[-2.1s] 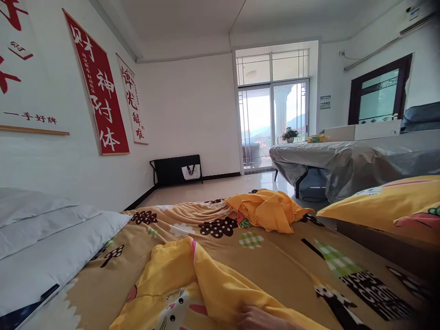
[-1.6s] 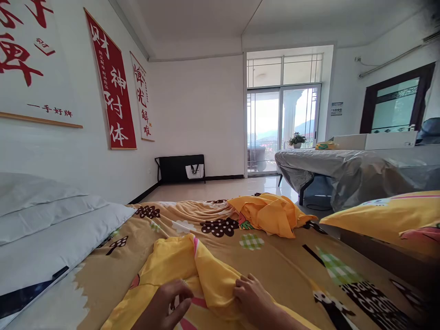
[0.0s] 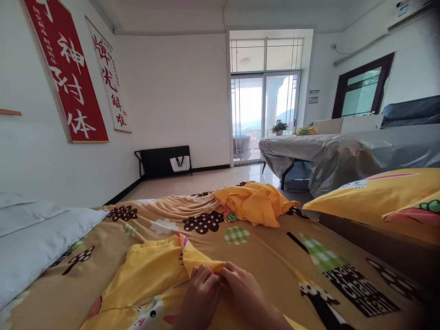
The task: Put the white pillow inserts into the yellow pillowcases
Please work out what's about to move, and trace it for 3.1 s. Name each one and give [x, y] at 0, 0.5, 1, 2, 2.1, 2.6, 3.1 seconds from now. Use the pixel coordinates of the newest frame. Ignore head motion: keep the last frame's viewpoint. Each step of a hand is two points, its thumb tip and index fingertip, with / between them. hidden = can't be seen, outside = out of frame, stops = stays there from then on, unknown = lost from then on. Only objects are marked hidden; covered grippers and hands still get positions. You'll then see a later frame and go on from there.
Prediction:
yellow rabbit-print pillowcase: [182, 291] [187, 290] [204, 288] [215, 287] stops
left hand: [219, 282]/[221, 288] [217, 281]/[220, 279] [196, 268]/[203, 261] [159, 256]/[161, 256] [150, 259]/[154, 259] [139, 249]/[142, 250] [149, 255]/[150, 245]
right hand: [225, 285]/[218, 283] [229, 271]/[229, 281] [256, 253]/[258, 267] [304, 228]/[302, 230] [304, 227]/[302, 230] [307, 223]/[306, 221] [271, 229]/[274, 215]

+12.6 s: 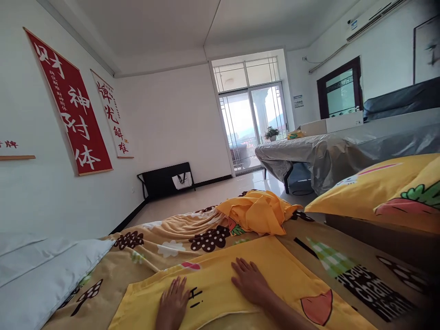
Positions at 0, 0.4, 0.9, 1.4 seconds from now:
yellow rabbit-print pillowcase: [223, 293] [227, 307] [233, 289] [225, 293]
left hand: [187, 295]/[185, 279] outside/[132, 313] [205, 279]/[205, 269] [174, 285]/[171, 275]
right hand: [234, 279]/[233, 265] [276, 268]/[274, 256] [211, 278]/[207, 269] [234, 260]/[233, 252]

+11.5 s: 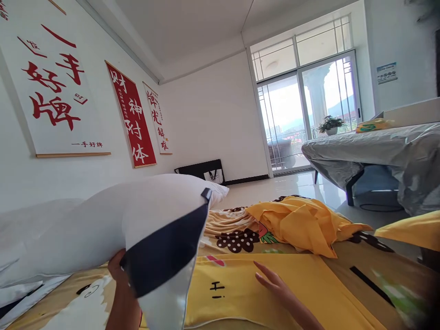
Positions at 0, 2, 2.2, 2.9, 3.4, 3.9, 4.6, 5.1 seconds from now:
white pillow insert with navy stripe: hidden [253, 245] [260, 249] [244, 258] [234, 275] [244, 259] [244, 263] [266, 269]

